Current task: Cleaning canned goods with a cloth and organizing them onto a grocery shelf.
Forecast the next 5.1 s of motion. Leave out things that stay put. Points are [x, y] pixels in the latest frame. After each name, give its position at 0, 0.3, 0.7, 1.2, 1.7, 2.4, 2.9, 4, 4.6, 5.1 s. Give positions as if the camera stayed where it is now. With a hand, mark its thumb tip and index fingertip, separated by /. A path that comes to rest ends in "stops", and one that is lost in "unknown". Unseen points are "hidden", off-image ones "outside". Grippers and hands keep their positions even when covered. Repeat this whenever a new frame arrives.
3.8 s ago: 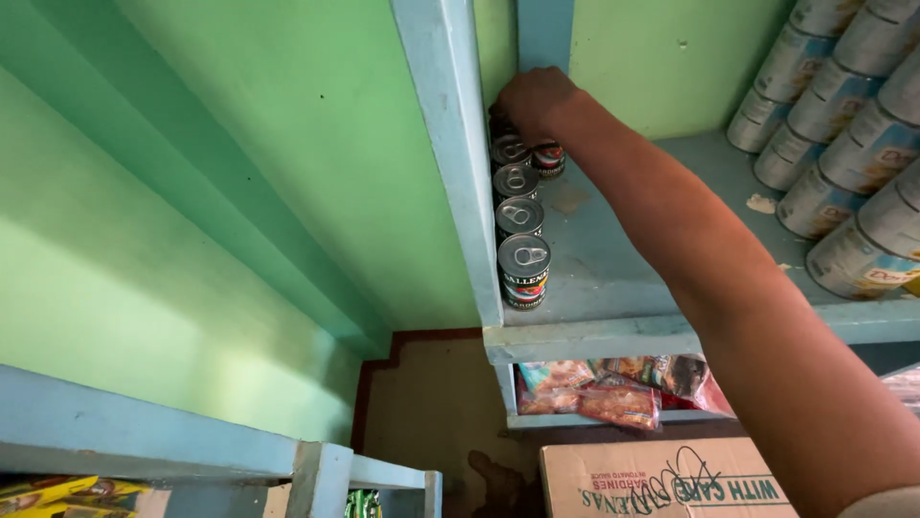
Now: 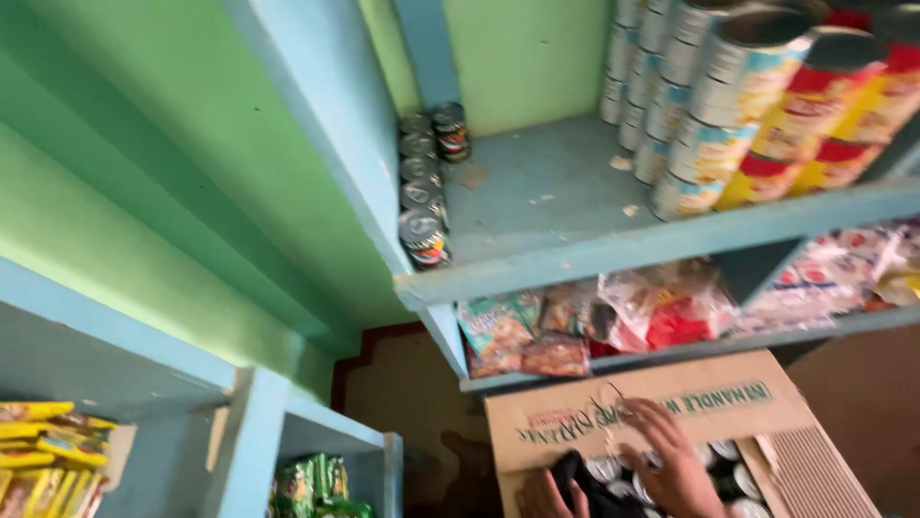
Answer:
black cloth: hidden outside outside outside [581, 481] [596, 469] [624, 495] outside outside outside
green sardine can: hidden hidden [655, 469] [673, 460] [733, 445] outside outside outside outside outside
right hand: [624, 454]/[626, 421] [646, 515]/[663, 483] [638, 508]/[637, 448] [664, 479]/[685, 437] [761, 429]/[706, 401] outside/[706, 494] outside/[714, 495] outside/[775, 506] outside/[702, 509] outside/[716, 492]

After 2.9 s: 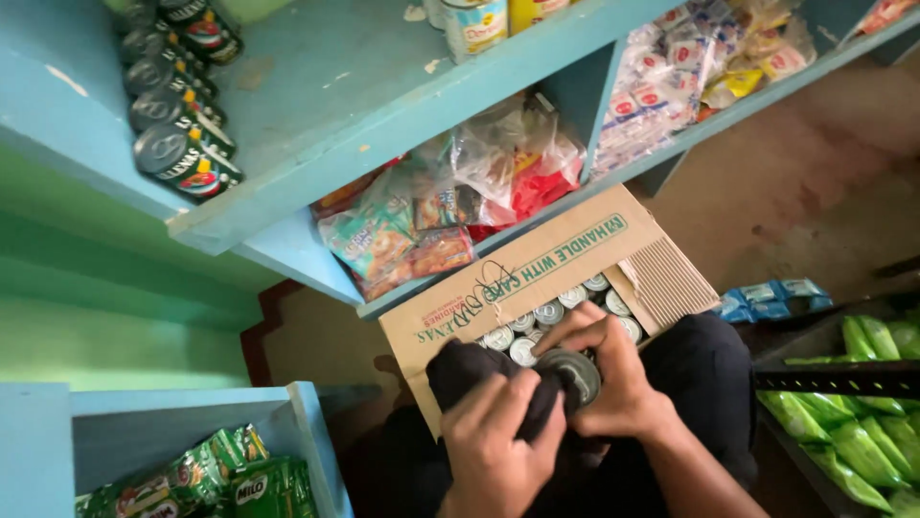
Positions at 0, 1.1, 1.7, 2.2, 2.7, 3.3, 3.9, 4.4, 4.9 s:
black cloth: [482, 386] [523, 425] [526, 404] [515, 412] [516, 398] [530, 398] [519, 417] [565, 410] [566, 419]
green sardine can: [569, 380] [617, 377] [577, 395] [583, 373] [568, 352] [594, 361] [620, 368] [608, 422] [593, 400]
left hand: [559, 398]/[542, 371] [483, 392]/[486, 372] [562, 403]/[534, 383] [458, 384]/[471, 379] [556, 405]/[528, 380] [564, 390]/[530, 361] [509, 437]/[502, 416] [599, 438]/[562, 364] [604, 442]/[560, 359]
right hand: [545, 393]/[571, 352] [574, 383]/[619, 344] [562, 400]/[565, 369] [561, 410]/[578, 346] [599, 317]/[565, 314] [621, 327]/[599, 318] [578, 372]/[624, 339] [625, 447]/[583, 385] [599, 440]/[576, 380]

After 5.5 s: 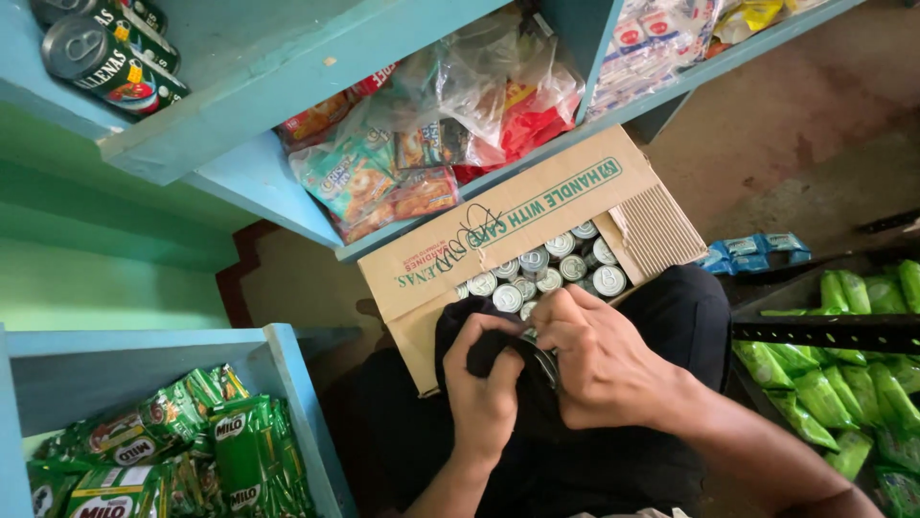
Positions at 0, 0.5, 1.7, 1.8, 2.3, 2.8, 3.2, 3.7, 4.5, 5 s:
black cloth: [496, 360] [497, 364] [482, 350] [486, 352] [468, 340] [479, 351] [485, 360] [476, 335] [468, 352] [448, 330]
green sardine can: [543, 354] [605, 326] [563, 375] [570, 382] [570, 405] [592, 349] [610, 351] [565, 315] [581, 282] [554, 308]
left hand: [512, 359]/[521, 340] [543, 425]/[538, 395] [515, 390]/[517, 379] [524, 390]/[516, 375] [521, 393]/[503, 367] [560, 442]/[555, 410] [480, 406]/[485, 391] [585, 429]/[564, 372] [332, 352]/[376, 327] [547, 325]/[551, 312]
right hand: [550, 365]/[543, 339] [578, 353]/[620, 276] [545, 402]/[537, 331] [555, 382]/[537, 335] [572, 425]/[529, 357] [557, 363]/[561, 329] [558, 377]/[573, 326] [634, 295]/[546, 282] [618, 227]/[556, 256] [567, 261]/[533, 279]

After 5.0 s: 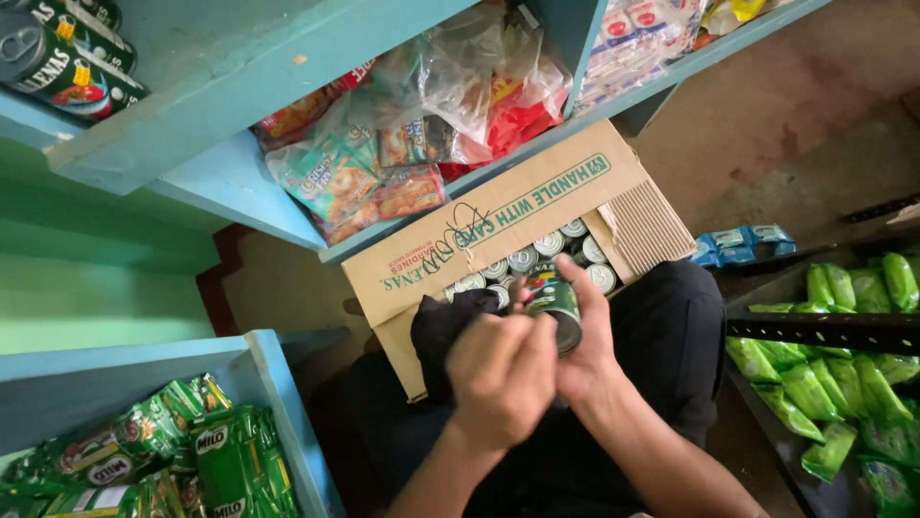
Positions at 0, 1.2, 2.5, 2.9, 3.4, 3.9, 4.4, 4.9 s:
black cloth: [446, 334] [473, 380] [442, 327] [435, 324] [439, 320] [455, 351] [450, 332] [467, 321]
green sardine can: [552, 308] [662, 292] [537, 338] [534, 332] [552, 331] [580, 337] [553, 317] [549, 327]
left hand: [547, 327]/[551, 314] [465, 371]/[456, 374] [514, 345]/[512, 339] [515, 338]/[510, 338] [533, 330]/[531, 330] [384, 305]/[390, 316] [546, 345]/[534, 351] [540, 359]/[537, 346]
right hand: [565, 260]/[530, 278] [670, 247]/[635, 261] [545, 301]/[532, 310] [543, 297]/[529, 303] [559, 290]/[541, 304] [598, 285]/[581, 299] [570, 283]/[545, 295] [568, 288]/[551, 292]

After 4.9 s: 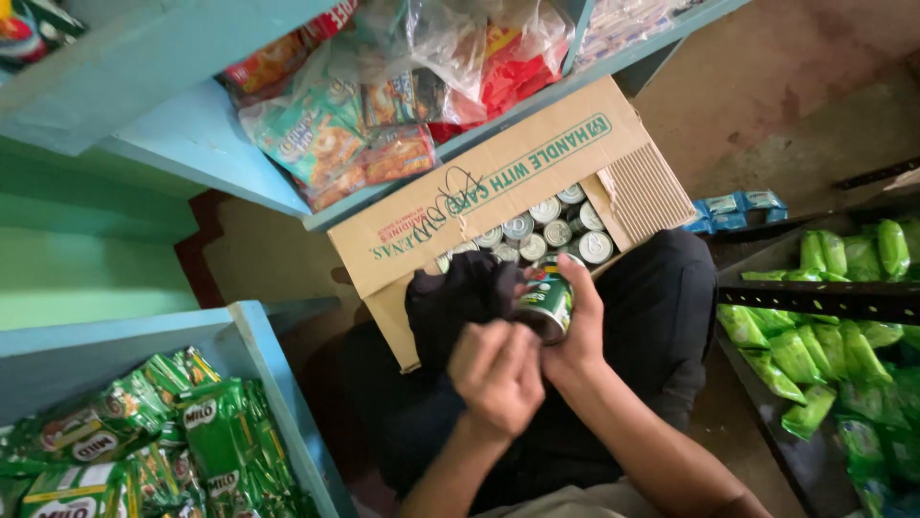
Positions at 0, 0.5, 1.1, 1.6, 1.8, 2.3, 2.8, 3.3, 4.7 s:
black cloth: [460, 299] [474, 293] [459, 286] [459, 308] [454, 313] [491, 302] [450, 297] [463, 302] [552, 383]
green sardine can: [543, 304] [575, 293] [552, 326] [530, 318] [529, 291] [563, 280] [552, 294] [577, 263] [564, 335]
left hand: [536, 340]/[533, 328] [505, 341]/[504, 329] [547, 324]/[550, 319] [429, 283]/[420, 276] [414, 288]/[408, 282] [484, 310]/[479, 304] [531, 316]/[531, 311] [588, 322]/[592, 315] [557, 323]/[559, 324]
right hand: [566, 264]/[547, 267] [644, 232]/[574, 246] [558, 255]/[530, 278] [564, 296]/[510, 279] [553, 281]/[515, 240] [606, 254]/[532, 229] [569, 251]/[533, 261] [625, 218]/[560, 214] [555, 340]/[553, 298]

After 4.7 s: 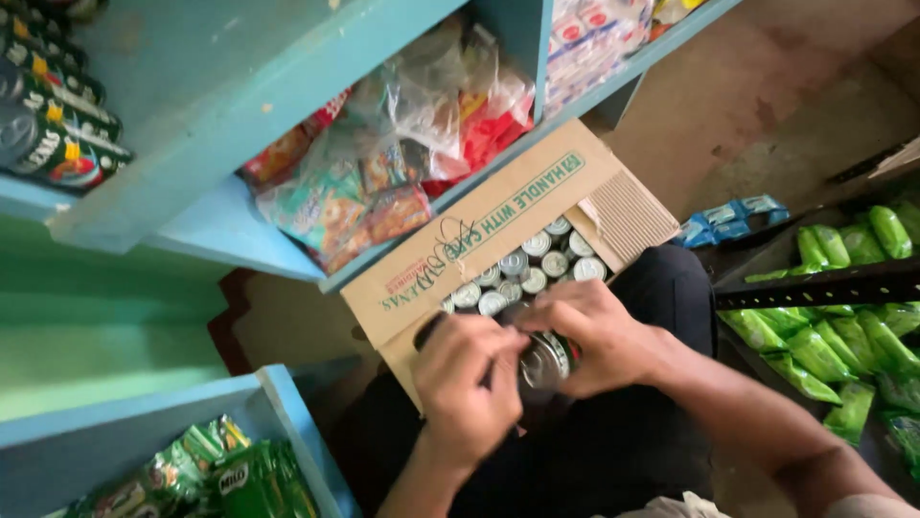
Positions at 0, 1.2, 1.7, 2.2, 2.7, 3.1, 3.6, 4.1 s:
black cloth: [529, 403] [438, 363] [451, 362] [441, 362] [438, 366] [465, 350] [493, 339] [481, 332]
green sardine can: [546, 358] [552, 364] [550, 344] [537, 317] [525, 312] [481, 236] outside [94, 12]
left hand: [526, 347]/[524, 347] [525, 349]/[513, 353] [554, 359]/[548, 353] [526, 350]/[517, 349] [527, 336]/[525, 336] [404, 294]/[385, 298] [443, 307]/[419, 301] [445, 316]/[423, 309]
right hand: [541, 365]/[527, 325] [536, 362]/[546, 329] [534, 364]/[547, 317] [536, 316]/[536, 274] [536, 281]/[510, 299] [485, 230]/[465, 198] [91, 11]/outside [118, 38]/outside

